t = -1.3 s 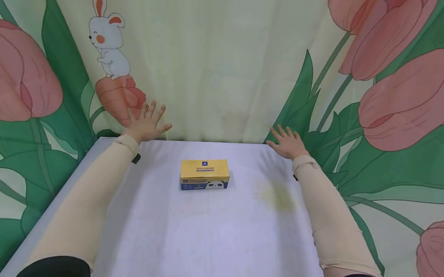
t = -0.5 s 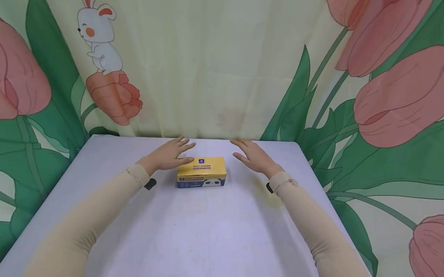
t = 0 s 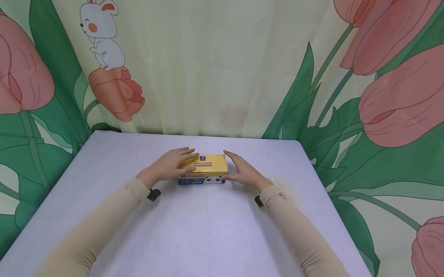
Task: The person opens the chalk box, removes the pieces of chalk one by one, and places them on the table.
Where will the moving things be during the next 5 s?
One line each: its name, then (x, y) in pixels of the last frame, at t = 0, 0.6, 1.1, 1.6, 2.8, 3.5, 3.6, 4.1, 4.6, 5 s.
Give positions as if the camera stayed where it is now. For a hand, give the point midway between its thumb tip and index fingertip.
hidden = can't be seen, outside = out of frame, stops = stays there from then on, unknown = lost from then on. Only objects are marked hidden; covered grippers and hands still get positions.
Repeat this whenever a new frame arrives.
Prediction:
left hand: (199, 163) (196, 166) (190, 167) (196, 169) (191, 163) (189, 161) (189, 155) (178, 145) (182, 154) (187, 159)

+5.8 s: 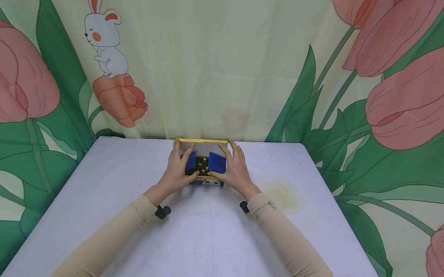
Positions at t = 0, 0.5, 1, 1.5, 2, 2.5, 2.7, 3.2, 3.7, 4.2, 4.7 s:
left hand: (197, 159) (188, 149) (182, 157) (191, 156) (202, 161) (198, 162) (198, 162) (198, 163) stops
right hand: (215, 159) (225, 150) (231, 160) (228, 162) (223, 167) stops

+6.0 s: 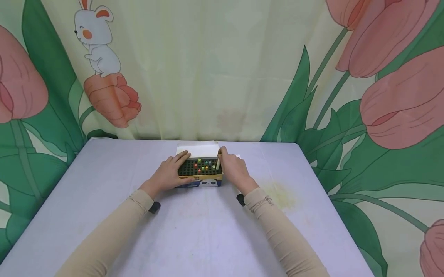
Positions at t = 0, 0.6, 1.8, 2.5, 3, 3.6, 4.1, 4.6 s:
pale yellow chalk stick: (218, 164) (217, 162) (222, 161) (232, 166) (237, 170) (245, 174) (250, 179) (256, 179)
right hand: (221, 156) (222, 153) (228, 152) (234, 156) (238, 158) (245, 162) (250, 168) (257, 169)

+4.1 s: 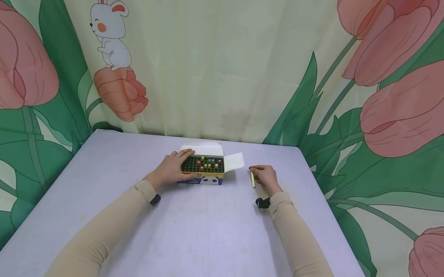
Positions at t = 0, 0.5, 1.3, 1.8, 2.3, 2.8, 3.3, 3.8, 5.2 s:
pale yellow chalk stick: (253, 179) (258, 180) (266, 179) stops
right hand: (253, 169) (259, 171) (267, 170) (267, 170) (268, 169) (269, 168) (268, 155) (253, 140) (221, 159)

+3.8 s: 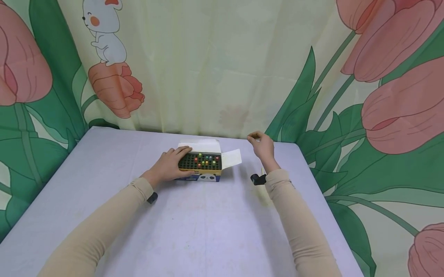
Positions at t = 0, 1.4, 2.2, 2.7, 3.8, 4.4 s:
right hand: (251, 137) (218, 156) (217, 159) (217, 159) (217, 154) (219, 149)

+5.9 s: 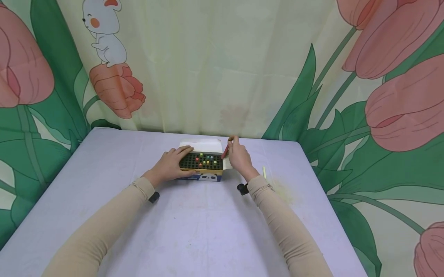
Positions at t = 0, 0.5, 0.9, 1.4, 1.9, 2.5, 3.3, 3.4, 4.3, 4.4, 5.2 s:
red chalk stick: (225, 152) (232, 155) (233, 157) (238, 159) (238, 161) (242, 164) (252, 171) (254, 172) hidden hidden (261, 175)
right hand: (231, 141) (237, 143) (238, 145) (242, 148) (243, 150) (246, 156) (254, 161) (255, 162) (259, 165) (260, 165) (262, 160)

